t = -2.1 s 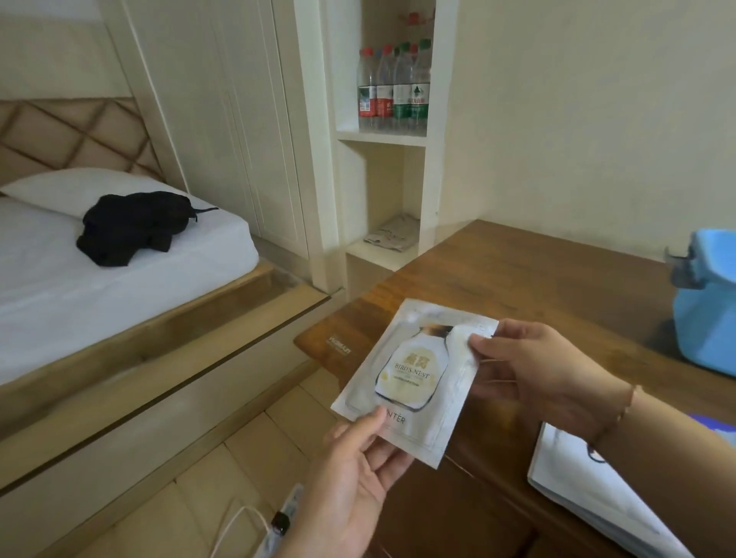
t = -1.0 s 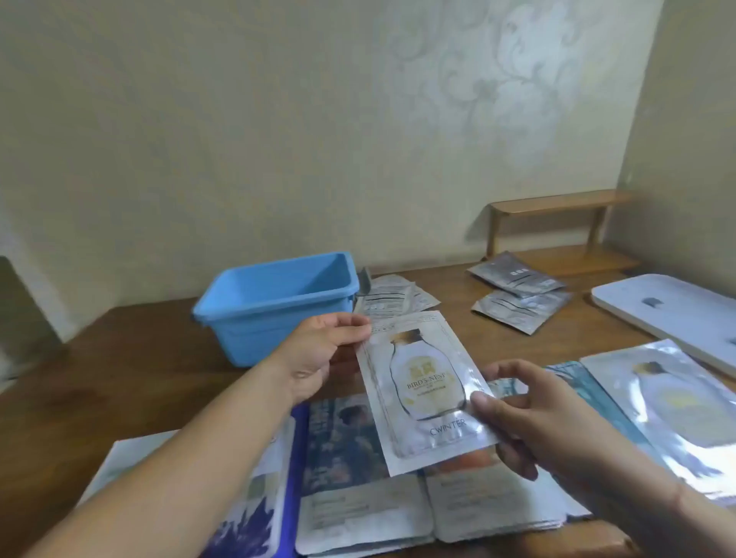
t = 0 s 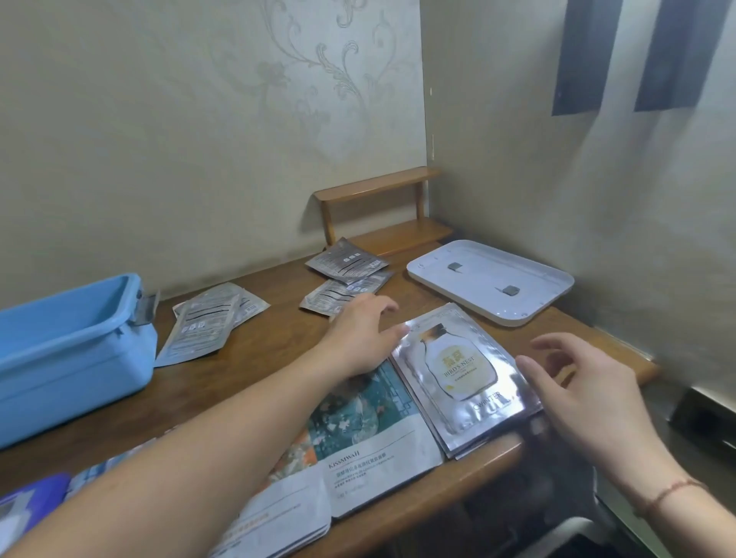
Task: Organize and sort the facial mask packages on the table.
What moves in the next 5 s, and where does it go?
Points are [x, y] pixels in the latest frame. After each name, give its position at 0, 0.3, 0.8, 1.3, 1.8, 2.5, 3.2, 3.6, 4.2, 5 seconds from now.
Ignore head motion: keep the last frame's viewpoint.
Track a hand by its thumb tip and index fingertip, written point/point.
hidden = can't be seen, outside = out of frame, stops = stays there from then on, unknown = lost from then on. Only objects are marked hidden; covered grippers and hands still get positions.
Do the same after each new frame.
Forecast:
silver mask packet with bottle picture: [462, 374] [447, 369] [414, 363] [414, 363] [414, 363] hidden hidden hidden hidden hidden
silver mask packet with bottle picture: [200, 328] [200, 328] [200, 328] [210, 327] [165, 324] [429, 341] [469, 366] [461, 371] [439, 369] [439, 369]
silver mask packet with bottle picture: [340, 295] [340, 295] [340, 295] [340, 295] [340, 295] [340, 295] [340, 295] [340, 295] [345, 293] [272, 341]
left hand: [408, 322]/[401, 306] [429, 339]/[423, 307] [270, 328]/[243, 302] [226, 342]/[218, 355] [59, 250]/[79, 272] [378, 288]/[378, 285] [460, 328]/[460, 291] [461, 352]/[461, 311] [348, 320]/[343, 304] [222, 358]/[243, 354]
right hand: [515, 357]/[527, 346] [451, 399]/[459, 332] [411, 383]/[429, 333] [294, 382]/[312, 338] [208, 344]/[241, 300] [478, 379]/[510, 334] [499, 368]/[519, 338] [448, 404]/[486, 368] [442, 380]/[464, 341] [303, 385]/[321, 350]

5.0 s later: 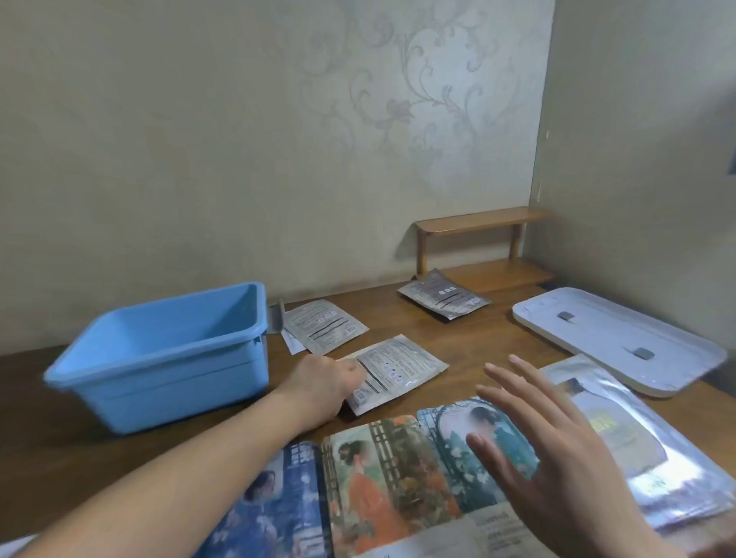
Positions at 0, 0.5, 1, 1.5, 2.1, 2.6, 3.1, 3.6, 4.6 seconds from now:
silver mask packet with bottle picture: [391, 370] [314, 367] [256, 400] [478, 495] [630, 417] [671, 442] [653, 444] [644, 445] [725, 511]
stack of silver mask packets: [615, 443] [615, 443] [615, 443] [615, 443] [615, 443] [615, 443] [615, 443] [612, 452] [708, 525]
left hand: [337, 378]/[354, 377] [271, 350]/[269, 346] [234, 345]/[233, 332] [453, 402]/[492, 442] [528, 359]/[523, 350] [626, 389]/[628, 352] [612, 405]/[604, 358] [584, 375]/[552, 382] [672, 443]/[617, 395]
right hand: [468, 433]/[471, 394] [359, 388]/[377, 312] [319, 422]/[308, 426] [469, 393]/[466, 392] [669, 423]/[666, 393] [667, 418]/[674, 392] [645, 499]/[652, 413] outside/[634, 441] [719, 515]/[686, 513]

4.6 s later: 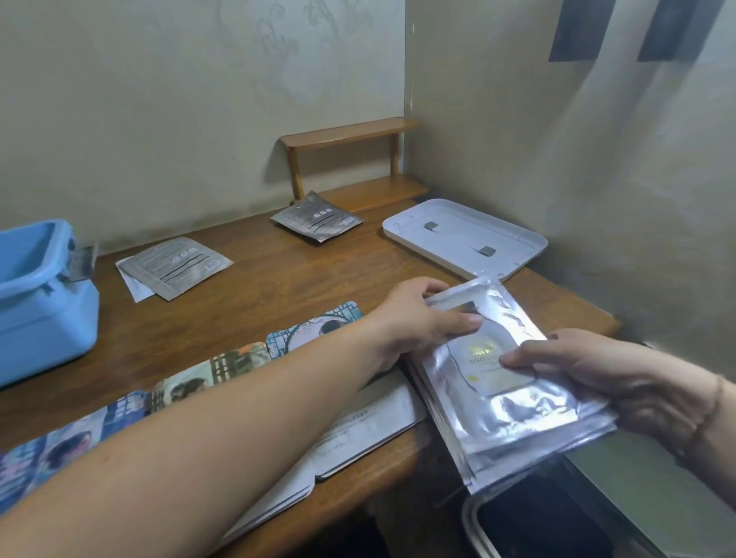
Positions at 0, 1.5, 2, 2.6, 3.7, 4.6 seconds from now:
silver mask packet with bottle picture: [497, 368] [492, 302] [441, 315] [422, 316] [362, 279] [362, 279]
silver mask packet with bottle picture: [175, 267] [175, 267] [175, 267] [175, 267] [175, 267] [160, 264]
stack of silver mask packets: [500, 382] [478, 319] [437, 326] [421, 327] [459, 322] [459, 322]
left hand: [482, 322]/[452, 289] [440, 287]/[429, 324] [393, 270]/[378, 259] [380, 274]/[365, 276] [286, 335]/[284, 312] [139, 355]/[153, 335]
right hand: [503, 373]/[489, 376] [469, 275]/[457, 295] [429, 279]/[444, 301] [420, 366]/[433, 331] [285, 439]/[286, 440] [185, 285]/[189, 285]

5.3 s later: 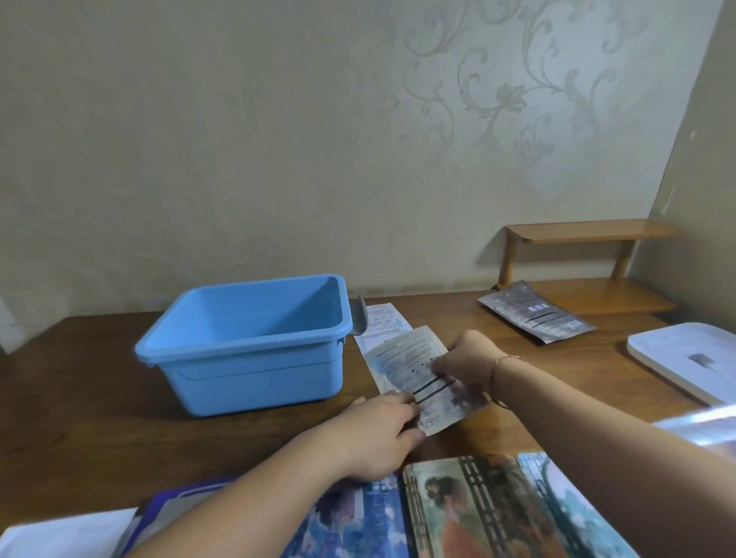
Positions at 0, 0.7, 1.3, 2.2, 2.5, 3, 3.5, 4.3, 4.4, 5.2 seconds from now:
silver mask packet with bottle picture: [423, 377] [451, 391] [571, 496] outside [719, 501] [730, 499] [722, 499] [730, 512] stops
silver mask packet with bottle picture: [535, 312] [535, 312] [535, 312] [535, 312] [535, 312] [535, 312] [535, 312] [535, 312] [535, 312] [511, 331]
stack of silver mask packets: [704, 433] [704, 433] [704, 433] [704, 433] [704, 433] outside outside [726, 528] stops
left hand: [424, 424]/[422, 400] [398, 317]/[461, 344] [584, 458]/[612, 446] outside outside [681, 516]/outside [675, 491]/outside [598, 393]/[622, 349] [567, 393]/[565, 357] [509, 380]/[479, 324]
right hand: [431, 368]/[442, 368] [496, 387]/[495, 410] [723, 479]/[725, 399] outside outside outside outside outside outside [555, 346]/[563, 348]

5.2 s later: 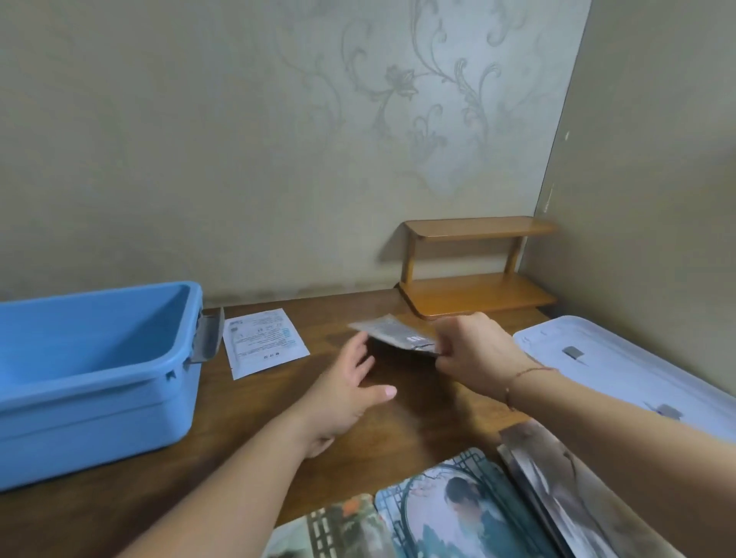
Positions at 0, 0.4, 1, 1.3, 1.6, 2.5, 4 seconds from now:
silver mask packet with bottle picture: [403, 336] [436, 340] [606, 460] [620, 488] [639, 503] [657, 533] outside
stack of silver mask packets: [561, 500] [561, 500] [561, 500] [561, 500] [582, 521] [609, 527] outside
left hand: [393, 396]/[367, 331] [393, 331]/[398, 329] [522, 387]/[525, 372] [540, 411]/[537, 391] [575, 528]/[561, 407] [536, 512]/[563, 395] [668, 474]/[649, 420]
right hand: [441, 353]/[446, 356] [498, 367]/[536, 361] [711, 502]/[704, 445] [728, 533]/[723, 476] outside/[709, 518] outside/[723, 435] outside/[730, 464]

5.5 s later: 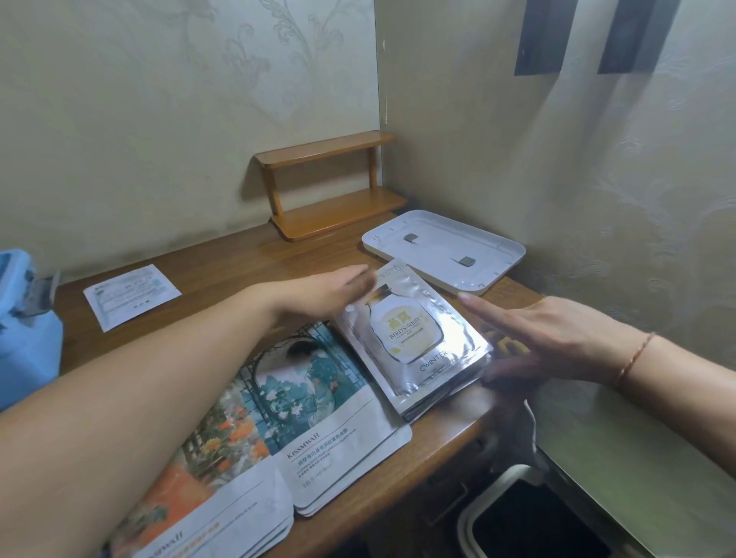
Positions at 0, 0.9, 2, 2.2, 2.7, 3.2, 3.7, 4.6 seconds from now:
silver mask packet with bottle picture: [408, 334] [367, 289] [367, 289] [367, 289] [367, 289] hidden hidden hidden
stack of silver mask packets: [411, 345] [362, 293] [362, 293] [362, 293] [362, 293] hidden hidden hidden
white mask packet with teal label: [131, 296] [131, 296] [159, 314] [155, 318] [140, 325] [116, 332] outside outside
left hand: [390, 273]/[373, 267] [343, 252]/[328, 264] [165, 344]/[159, 328] [156, 339]/[155, 338] [133, 337]/[147, 332] [74, 361]/[70, 333] unknown
right hand: [485, 369]/[458, 279] [459, 307]/[449, 279] [190, 348]/[189, 336] [187, 348]/[182, 332] [171, 340]/[195, 343] [140, 254]/[140, 269] outside outside

